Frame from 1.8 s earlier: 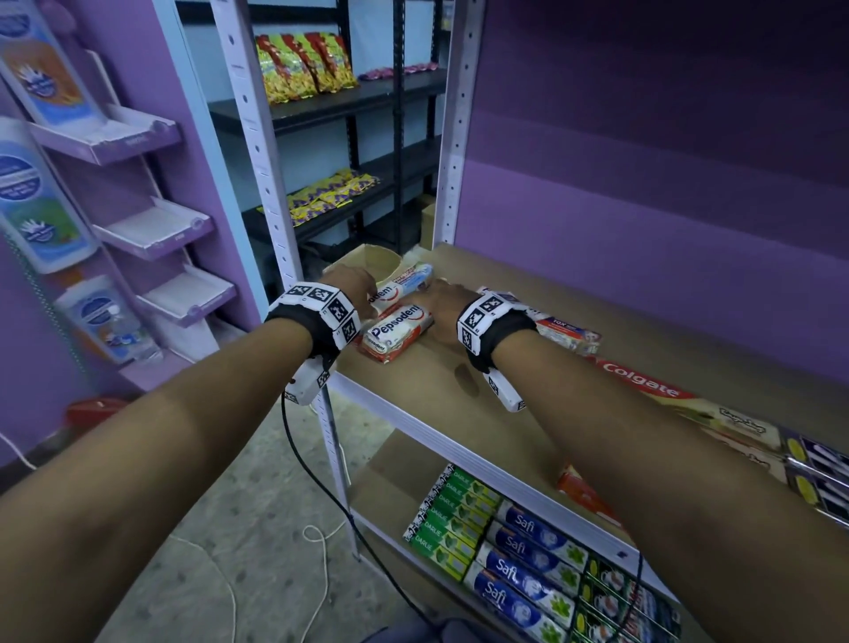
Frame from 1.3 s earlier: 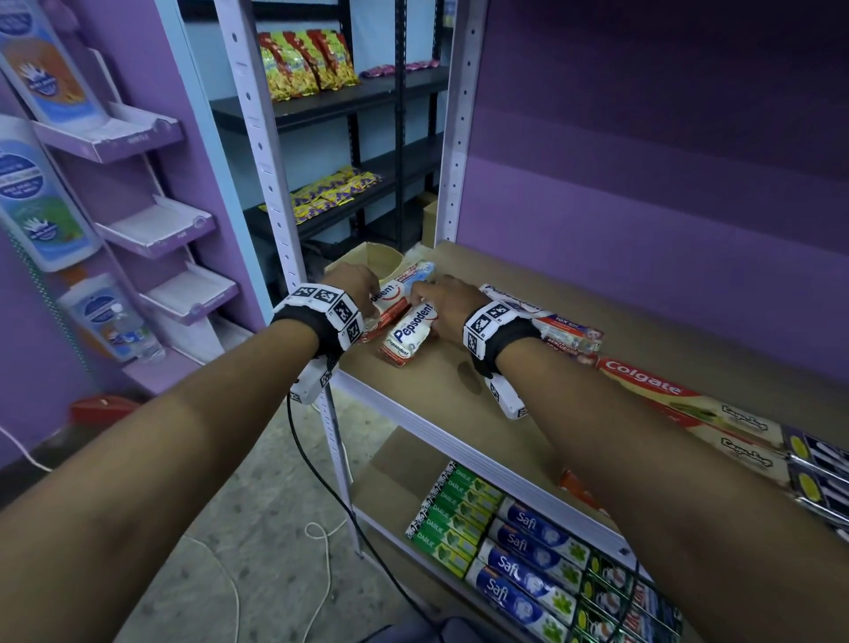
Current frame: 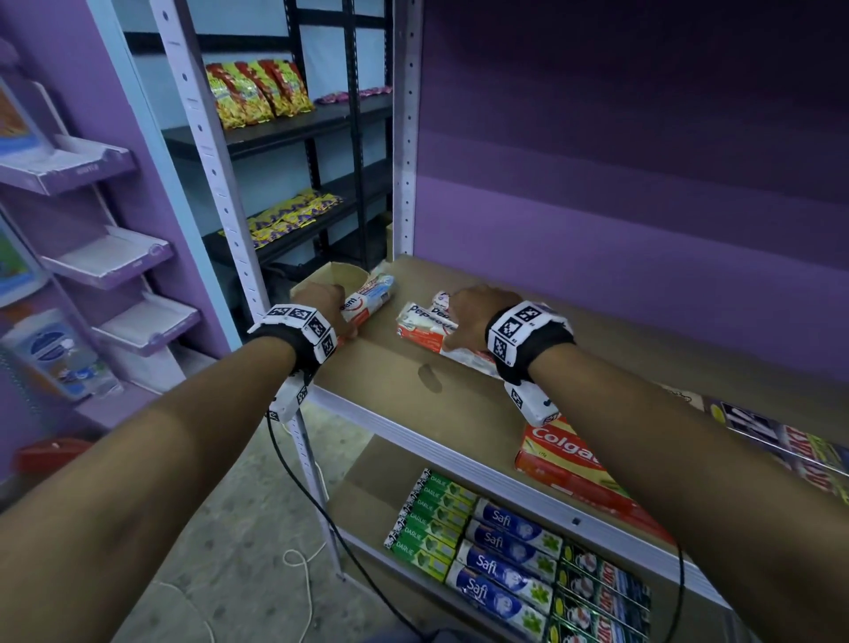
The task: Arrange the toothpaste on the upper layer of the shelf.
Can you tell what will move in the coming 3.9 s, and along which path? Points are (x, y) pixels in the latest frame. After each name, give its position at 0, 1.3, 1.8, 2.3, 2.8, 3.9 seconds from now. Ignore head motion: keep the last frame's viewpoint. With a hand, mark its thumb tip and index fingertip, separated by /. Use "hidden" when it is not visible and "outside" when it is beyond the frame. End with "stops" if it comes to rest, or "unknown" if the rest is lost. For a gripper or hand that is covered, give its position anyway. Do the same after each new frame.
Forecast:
Pepsodent toothpaste box with blue end: (365, 301) (444, 312) (456, 384) (444, 425) (458, 434) (460, 428)
red and white Pepsodent toothpaste box: (444, 338) (467, 365) stops
red and white Pepsodent toothpaste box: hidden (490, 358) (490, 358) (490, 358) (490, 358) (477, 342)
left hand: (356, 332)/(337, 304) (392, 314)/(414, 290) (412, 360)/(440, 339) (402, 395)/(432, 377) (417, 409)/(438, 388) (413, 413)/(436, 388)
right hand: (439, 351)/(464, 324) (472, 324)/(489, 282) (484, 387)/(495, 373) (466, 433)/(484, 414) (490, 356)/(495, 356) (500, 346)/(480, 320)

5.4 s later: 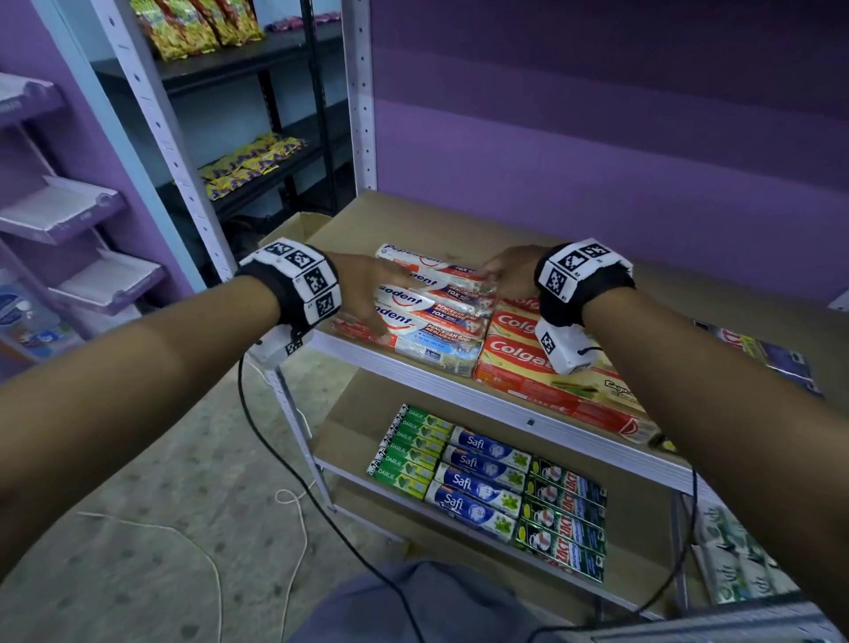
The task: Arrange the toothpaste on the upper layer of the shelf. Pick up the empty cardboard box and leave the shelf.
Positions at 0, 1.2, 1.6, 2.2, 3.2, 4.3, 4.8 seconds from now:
empty brown cardboard box: hidden (494, 625) (494, 625) (494, 625) (452, 610) hidden hidden
left hand: (387, 340)/(421, 284) (485, 365)/(488, 293) (519, 341)/(522, 317) (485, 512)/(478, 515) (420, 613)/(414, 600) unknown
right hand: (489, 287)/(473, 279) (568, 414)/(538, 316) (560, 397)/(561, 350) (563, 543)/(561, 555) outside unknown

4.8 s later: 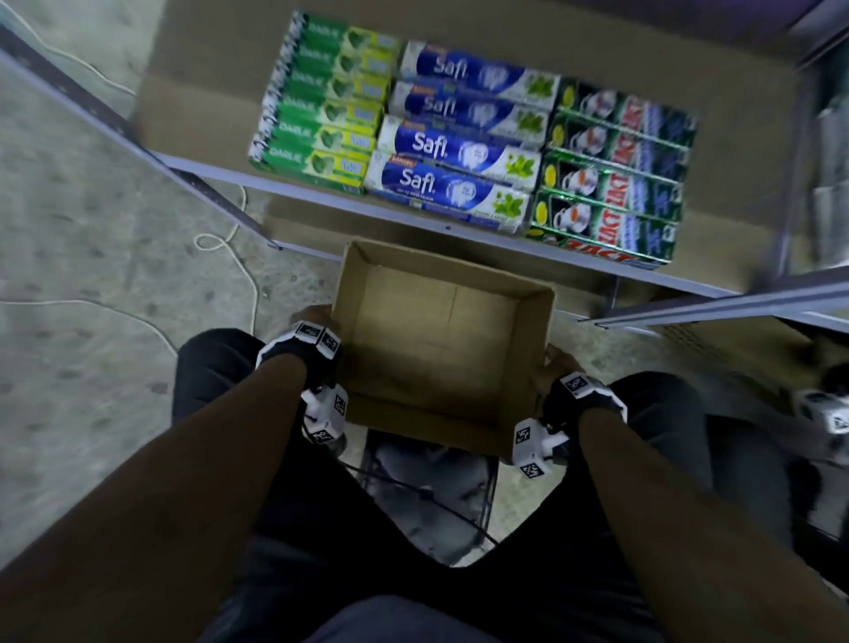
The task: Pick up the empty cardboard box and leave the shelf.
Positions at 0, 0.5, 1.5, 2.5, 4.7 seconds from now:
empty brown cardboard box: hidden (476, 382) (191, 388) outside (260, 319)

